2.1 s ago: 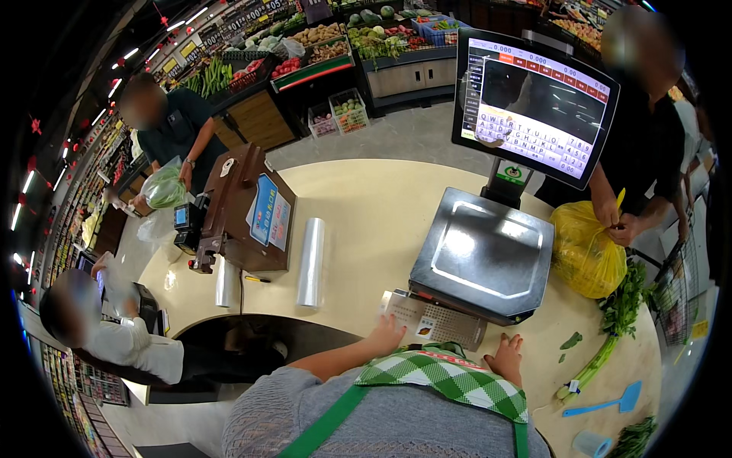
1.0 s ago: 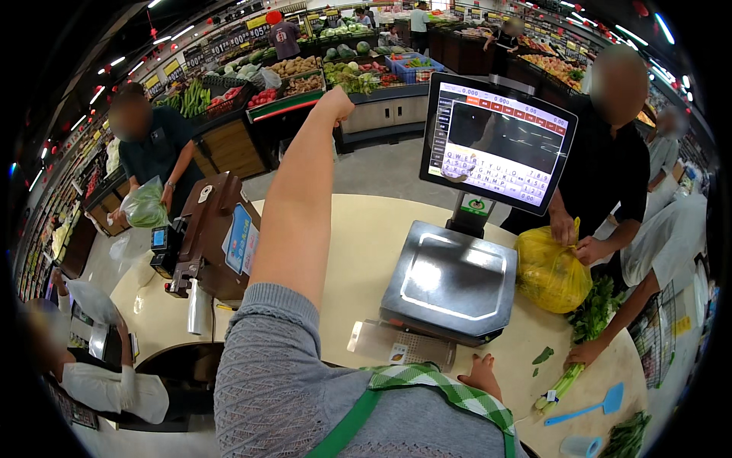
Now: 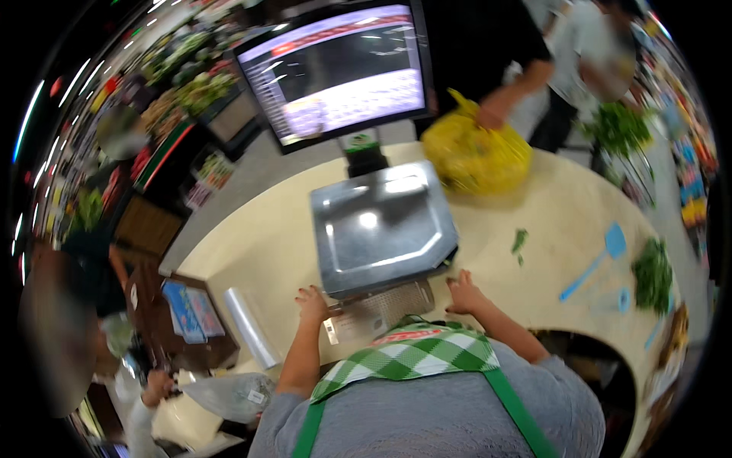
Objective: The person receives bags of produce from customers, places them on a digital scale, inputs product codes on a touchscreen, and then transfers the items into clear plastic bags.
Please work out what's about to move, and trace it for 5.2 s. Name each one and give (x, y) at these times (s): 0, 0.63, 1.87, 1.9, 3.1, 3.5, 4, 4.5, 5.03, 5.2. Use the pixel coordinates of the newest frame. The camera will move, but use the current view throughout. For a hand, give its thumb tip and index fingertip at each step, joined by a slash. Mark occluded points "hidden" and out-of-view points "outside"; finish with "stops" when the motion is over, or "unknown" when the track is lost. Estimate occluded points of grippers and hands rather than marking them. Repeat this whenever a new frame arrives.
yellow plastic bag of produce: (477, 152) (477, 152) (508, 179) (506, 182) (387, 238) (384, 235) (376, 235) stops
left hand: (341, 316)/(309, 286) (297, 280)/(277, 268) (499, 131)/(494, 121) (498, 133)/(493, 125) (347, 228)/(340, 233) (336, 248)/(329, 241) (330, 317)/(301, 296) (351, 337)/(316, 305) stops
right hand: (446, 313)/(451, 281) (491, 287)/(495, 272) (556, 189)/(531, 181) (557, 192)/(531, 184) (440, 196)/(438, 191) (442, 213)/(447, 196) (443, 151)/(443, 133) (422, 127)/(421, 109) (417, 132)/(419, 109) (413, 134)/(412, 110)

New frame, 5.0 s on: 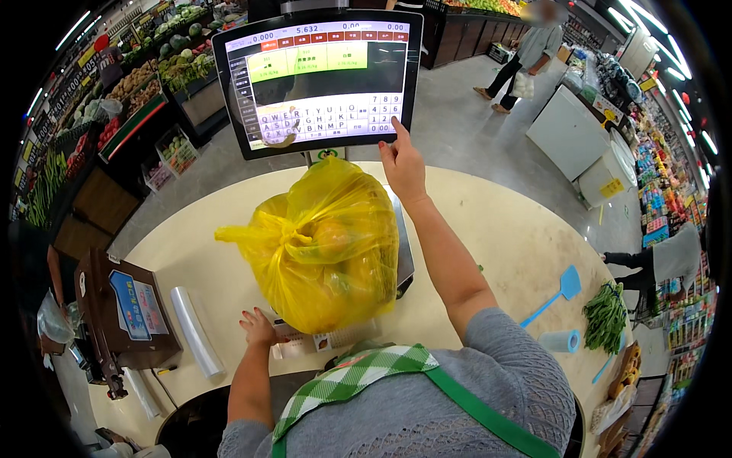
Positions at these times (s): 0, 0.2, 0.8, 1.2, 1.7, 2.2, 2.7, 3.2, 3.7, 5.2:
yellow plastic bag of produce: (324, 247) (324, 247) (324, 247) (324, 247) (324, 247) (324, 247) (324, 247) (333, 246) (336, 247) (518, 282)
white price label: hidden hidden hidden hidden hidden hidden (402, 287) (393, 230) (370, 202) (370, 202)
left hand: (285, 344)/(254, 308) (287, 342)/(253, 309) (286, 344)/(255, 308) (292, 342)/(256, 307) (290, 343)/(257, 308) (278, 334)/(251, 307) (229, 249)/(217, 224) (296, 234)/(286, 218) (300, 226)/(297, 220) (504, 285)/(512, 267)
right hand: (381, 146)/(388, 123) (376, 148)/(381, 123) (390, 133)/(396, 110) (383, 127)/(388, 103) (278, 110)/(274, 79) (430, 255)/(427, 252) (401, 289)/(406, 283) (407, 227)/(404, 229) (390, 253)/(389, 252) (532, 312)/(536, 310)

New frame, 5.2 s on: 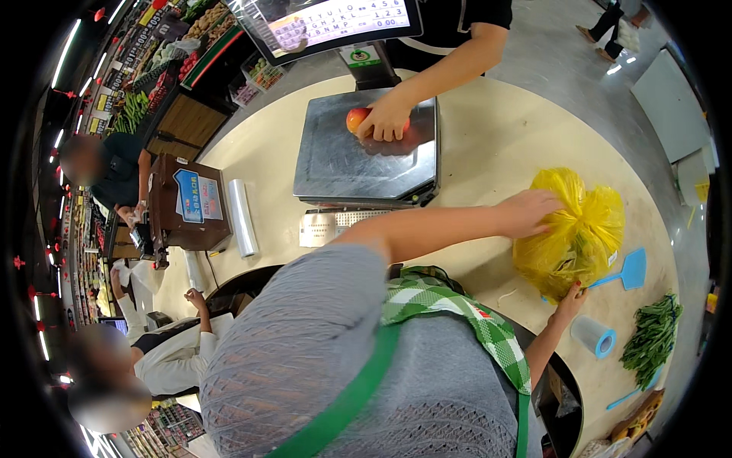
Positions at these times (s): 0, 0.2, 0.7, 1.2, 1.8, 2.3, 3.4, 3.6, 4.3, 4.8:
roll of clear plastic bags: (242, 218) (242, 218) (242, 218) (242, 218) (242, 213) (243, 207) (261, 218) (263, 209) (239, 212) (227, 210)
empty clear plastic bag: hidden hidden hidden hidden hidden hidden (281, 222) (248, 210) (300, 158) (292, 225)
left hand: (547, 230)/(561, 210) (429, 246)/(439, 227) (329, 257)/(328, 240) (260, 241)/(252, 231) (264, 239)/(250, 228) (265, 227)/(244, 219) (247, 224)/(276, 219) (249, 226)/(275, 223) (246, 216)/(240, 214) (285, 219)/(291, 214)
right hand: (581, 283)/(587, 284) (615, 278)/(628, 277) (445, 127)/(450, 106) (426, 106)/(429, 90) (295, 27)/(286, 10) (274, 114)/(260, 100) (263, 178)/(270, 188) (230, 162)/(236, 173) (349, 115)/(345, 123) (271, 182)/(275, 177)

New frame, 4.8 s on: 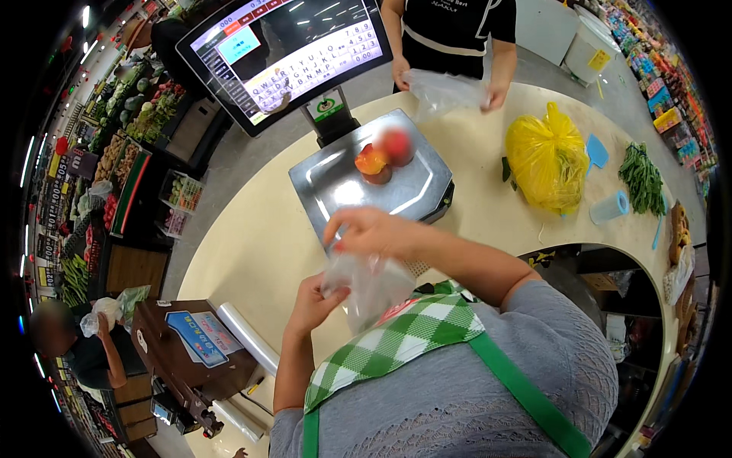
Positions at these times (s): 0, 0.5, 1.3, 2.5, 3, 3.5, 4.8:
pair of red-orange fruits: (383, 153) (378, 152) (435, 119) (462, 145) (462, 145) (462, 145) hidden
empty clear plastic bag: (368, 286) (323, 310) (264, 331) (283, 322) (302, 319) (309, 307) (320, 293)
left hand: (346, 291)/(347, 284) (280, 315)/(273, 318) (257, 345)/(255, 350) (297, 338)/(293, 336) (317, 335)/(319, 337) (320, 327)/(323, 328) (323, 315)/(330, 316)
right hand: (336, 247)/(330, 242) (370, 181)/(371, 144) (427, 118)/(442, 126) (479, 172)/(480, 170) (473, 142)/(477, 145) (466, 227)/(478, 226) (470, 239)/(485, 226)

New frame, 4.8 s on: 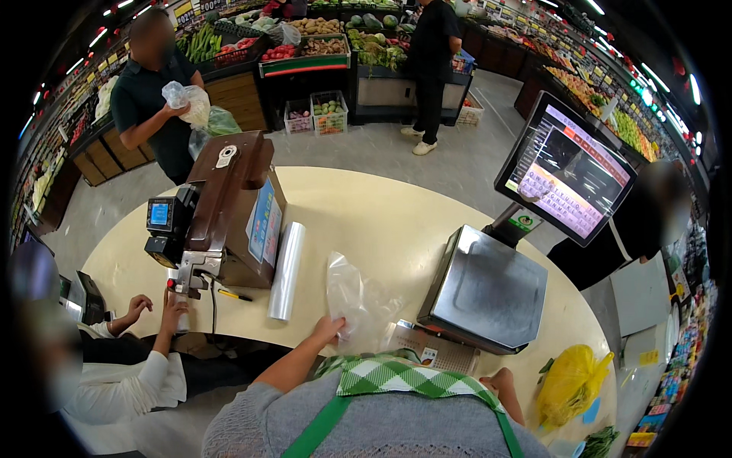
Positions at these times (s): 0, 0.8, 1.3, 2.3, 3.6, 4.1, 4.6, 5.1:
empty clear plastic bag: (359, 305) (362, 268) (365, 280) (364, 286) (363, 308) (379, 295) (414, 310) (404, 297)
left hand: (343, 319)/(344, 325) (342, 276)/(359, 249) (322, 288)/(358, 250) (387, 297)/(384, 281) (334, 278)/(333, 271) (389, 352)/(402, 350) (358, 313)/(374, 304) (370, 307)/(373, 281)
right hand: (479, 382)/(495, 384) (518, 370)/(520, 374) (461, 301)/(477, 257) (401, 322)/(397, 320) (404, 323)/(410, 314) (397, 319)/(411, 298) (438, 299)/(441, 281) (400, 323)/(397, 308)

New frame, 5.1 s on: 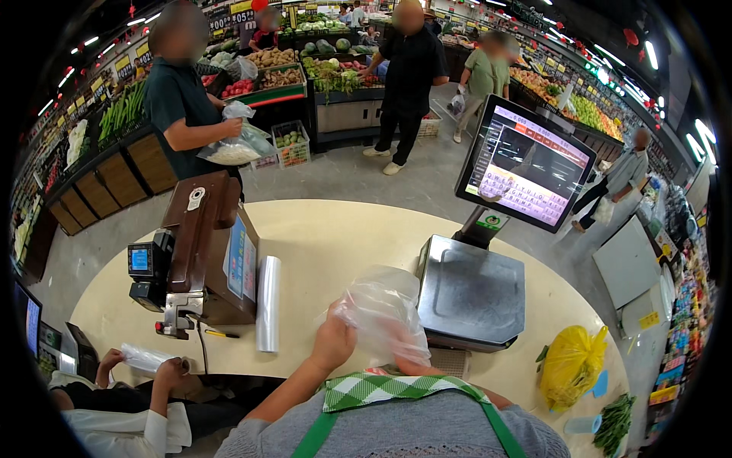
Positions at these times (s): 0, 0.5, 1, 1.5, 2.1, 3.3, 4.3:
empty clear plastic bag: (383, 313) (384, 317) (373, 306) (318, 327) (322, 325) (316, 310) (297, 316)
clear bag of purple-red produce: (456, 106) (456, 106) (456, 106) (456, 106) (456, 106) (456, 106) (523, 273)
left hand: (352, 327)/(350, 302) (391, 359)/(402, 337) (398, 362)/(410, 348) (334, 358)/(341, 346) (324, 343)/(330, 341) (300, 314)/(295, 300) (267, 324)/(260, 312)
right hand: (384, 339)/(379, 324) (379, 339)/(377, 320) (373, 348)/(367, 334) (360, 361)/(356, 347) (361, 365)/(359, 358) (540, 292)/(554, 289) (490, 280)/(494, 269)

